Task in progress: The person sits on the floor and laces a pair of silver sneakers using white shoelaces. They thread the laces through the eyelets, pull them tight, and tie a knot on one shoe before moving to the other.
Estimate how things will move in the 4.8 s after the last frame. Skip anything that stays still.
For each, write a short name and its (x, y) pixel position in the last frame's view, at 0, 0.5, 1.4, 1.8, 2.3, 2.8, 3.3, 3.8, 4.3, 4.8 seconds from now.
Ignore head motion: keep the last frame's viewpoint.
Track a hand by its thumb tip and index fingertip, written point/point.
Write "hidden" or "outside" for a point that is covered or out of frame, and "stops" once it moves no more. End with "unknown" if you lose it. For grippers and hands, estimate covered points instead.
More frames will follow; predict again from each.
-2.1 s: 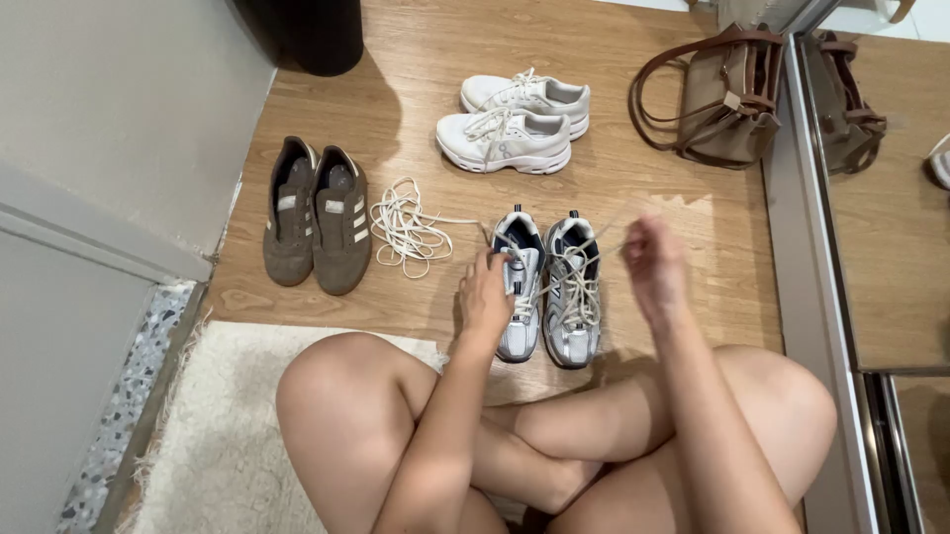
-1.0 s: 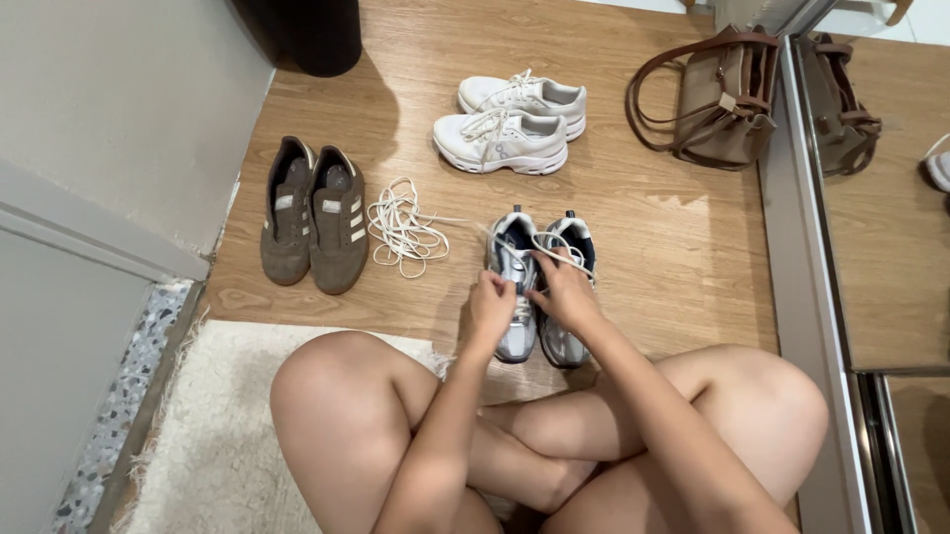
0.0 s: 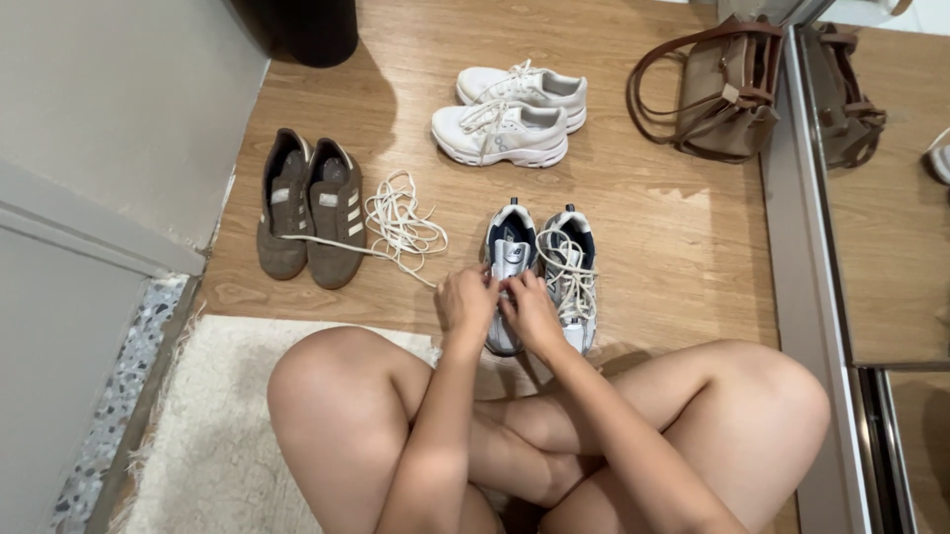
white shoelace: (433, 286) (432, 279) (435, 288) (461, 292) (482, 293) (510, 296) (510, 296) (504, 297) (542, 304) (548, 297)
left hand: (496, 278)/(487, 274) (485, 279)/(480, 269) (478, 283)/(475, 273) (484, 289)/(478, 273) (480, 283)/(478, 272) (485, 288)/(479, 273) (487, 291)/(478, 273) (484, 288)/(480, 272) (490, 296)/(479, 275) (485, 290)/(474, 263)
right hand: (500, 303)/(501, 288) (499, 291)/(501, 288) (497, 295)/(502, 287) (523, 298)/(519, 291) (497, 294)/(503, 282) (527, 301)/(531, 294) (520, 295)/(526, 278) (498, 298)/(506, 292) (588, 325)/(594, 324) (614, 301)/(614, 304)

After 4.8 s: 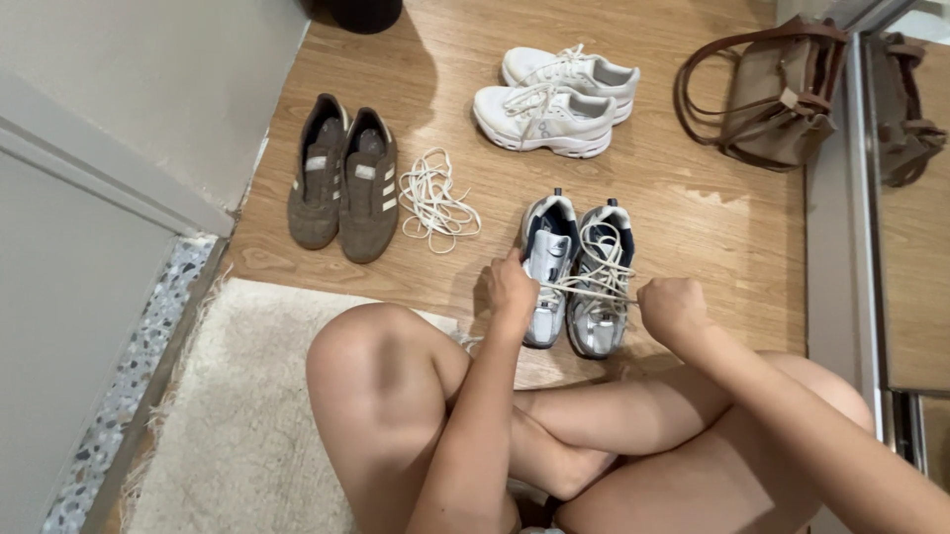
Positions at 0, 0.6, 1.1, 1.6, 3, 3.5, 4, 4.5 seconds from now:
white shoelace: (586, 292) (668, 259) (568, 223) (563, 219) (541, 237) (532, 253) (508, 253) (522, 231)
left hand: (525, 278)/(517, 249) (527, 281)/(519, 257) (565, 294)/(563, 283) (562, 284)/(560, 276) (562, 285)/(565, 283) (495, 230)/(500, 233) (483, 211)/(469, 206) (531, 267)/(514, 264)
right hand: (656, 304)/(655, 307) (732, 200)/(734, 206) (584, 246)/(597, 234) (585, 265)/(593, 229) (584, 269)/(593, 232) (590, 270)/(598, 232) (581, 263)/(605, 227) (538, 290)/(542, 281)

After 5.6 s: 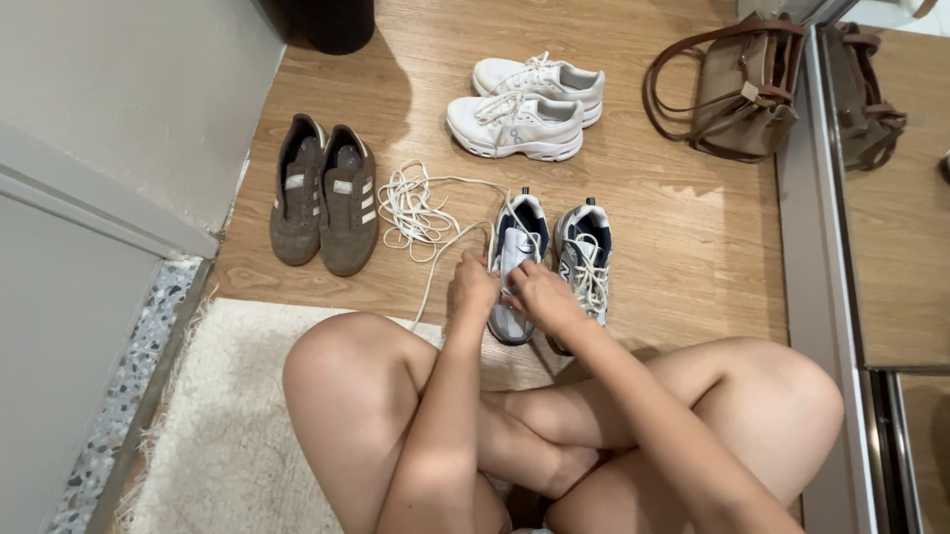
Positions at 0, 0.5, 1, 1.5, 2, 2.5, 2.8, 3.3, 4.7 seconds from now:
white shoelace: (497, 252) (517, 289) (500, 262) (508, 277) (524, 288) (513, 274) (532, 292) (581, 303) (499, 261)
left hand: (497, 272)/(478, 263) (496, 272)/(483, 266) (499, 269)/(490, 274) (497, 272)/(484, 261) (495, 271)/(483, 261) (493, 272)/(489, 265) (491, 270)/(492, 260) (490, 265)/(491, 258) (523, 295)/(529, 291)
right hand: (510, 303)/(518, 285) (551, 311)/(551, 306) (507, 297)/(513, 283) (526, 302)/(531, 295) (568, 323)/(570, 298) (523, 288)/(520, 285) (573, 319)/(570, 311) (687, 331)/(671, 319) (542, 254)/(568, 247)

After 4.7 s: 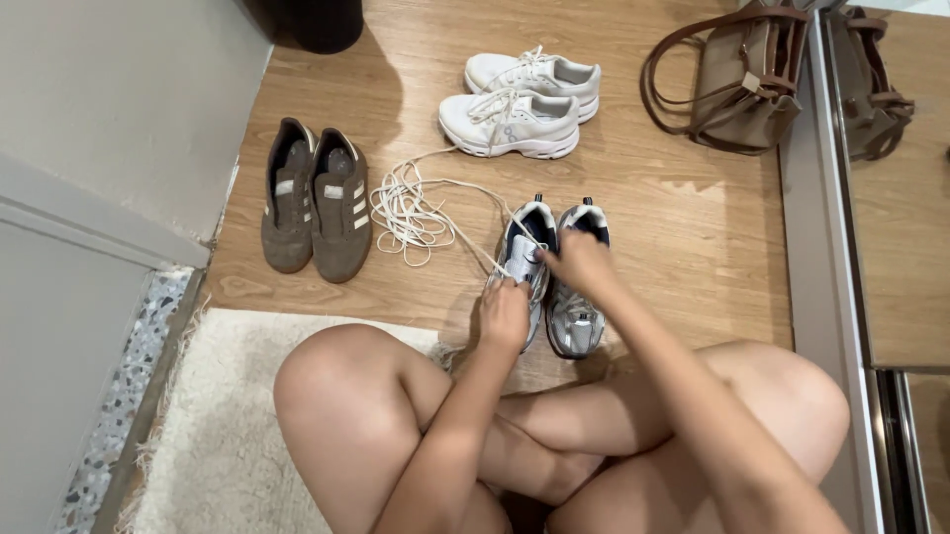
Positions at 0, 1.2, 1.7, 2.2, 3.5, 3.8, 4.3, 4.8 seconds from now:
white shoelace: (496, 264) (501, 266) (519, 276) (504, 268) (456, 277) (469, 284) (487, 265) (463, 291)
left hand: (520, 298)/(527, 294) (526, 299)/(533, 291) (514, 288)/(515, 274) (526, 298)/(529, 286) (504, 264)/(499, 254) (525, 298)/(518, 292) (462, 246)/(465, 252) (341, 253)/(351, 249)
right hand: (539, 257)/(566, 249) (556, 243)/(555, 240) (555, 252)/(556, 244) (545, 250)/(557, 246) (555, 253)/(562, 243) (554, 255)/(558, 240) (561, 248)/(560, 228) (565, 249)/(564, 232)

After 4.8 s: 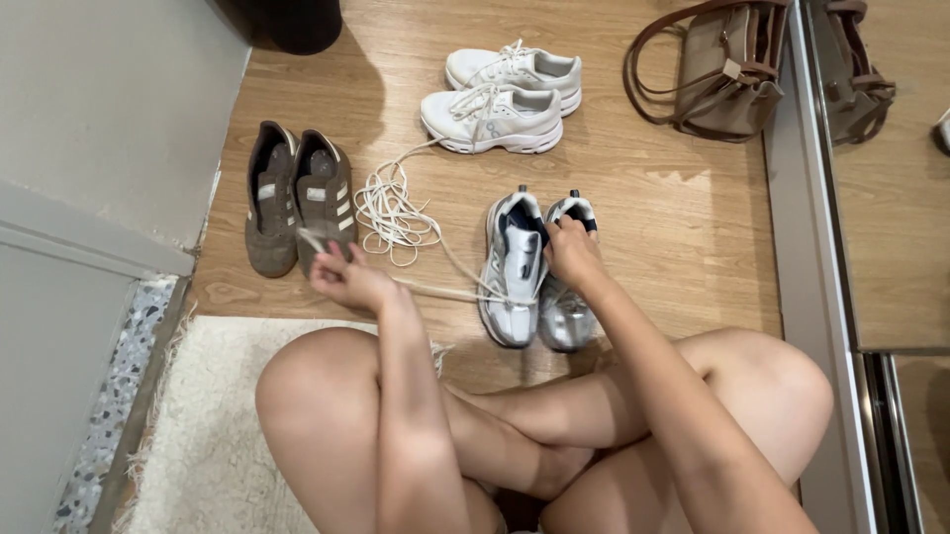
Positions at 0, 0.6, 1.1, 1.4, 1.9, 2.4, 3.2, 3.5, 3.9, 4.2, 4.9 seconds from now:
white shoelace: (445, 291) (496, 294) (516, 295) (521, 287) (543, 280) (512, 284) (493, 291) (490, 299) (495, 307) (501, 314) (475, 245)
left hand: (321, 258)/(331, 253) (493, 256)/(486, 234) (494, 280)/(507, 261) (491, 273)/(507, 263) (510, 317)/(505, 311) (504, 298)/(505, 292) (513, 316)/(505, 307) (522, 322)/(507, 325) (496, 316)/(504, 323) (480, 323)/(497, 325) (431, 118)/(434, 115)
right hand: (548, 246)/(547, 228) (508, 314)/(514, 297) (539, 312)/(546, 312) (546, 293)/(547, 297) (616, 171)/(615, 166) (525, 304)/(526, 298) (522, 313)/(522, 297) (524, 314)/(523, 299) (516, 318)/(517, 299) stops

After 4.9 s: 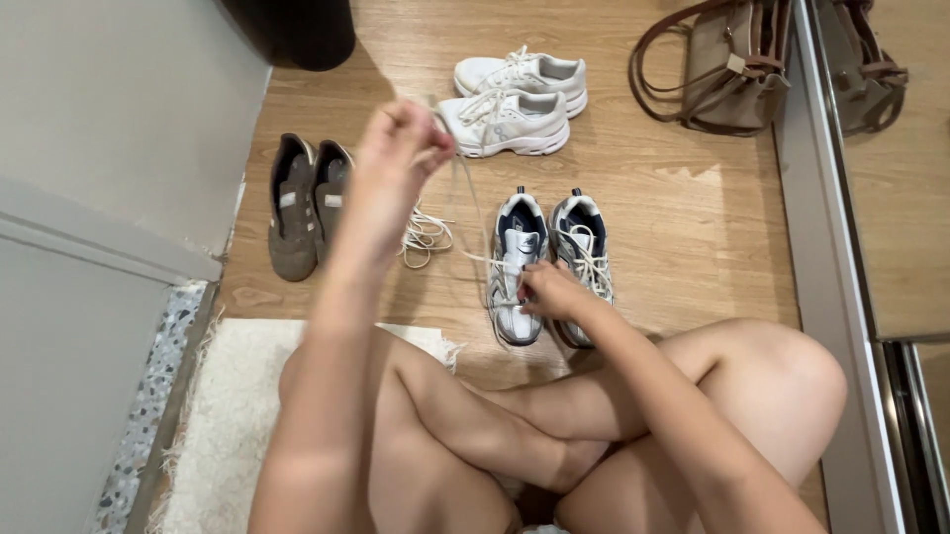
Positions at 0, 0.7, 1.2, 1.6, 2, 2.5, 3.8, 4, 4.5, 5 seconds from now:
white shoelace: (478, 237) (462, 252) (475, 268) (459, 276) (462, 274) (464, 260) (492, 289) (492, 276) (494, 268) (507, 260)
left hand: (431, 116)/(434, 114) (501, 304)/(501, 302) (466, 334)/(468, 334) (426, 301)/(415, 284) (439, 290)/(435, 295) (496, 314)/(487, 303) (510, 301)/(497, 288) (525, 297)/(501, 279) (525, 304)/(499, 289) (513, 292)/(499, 293)
right hand: (524, 315)/(526, 297) (525, 313)/(525, 294) (511, 319)/(512, 298) (507, 320)/(509, 298) (509, 322)/(509, 295) (531, 301)/(517, 296) (516, 284)/(525, 281) (524, 271)/(532, 269) (555, 235)/(562, 237) (565, 242)/(573, 247)

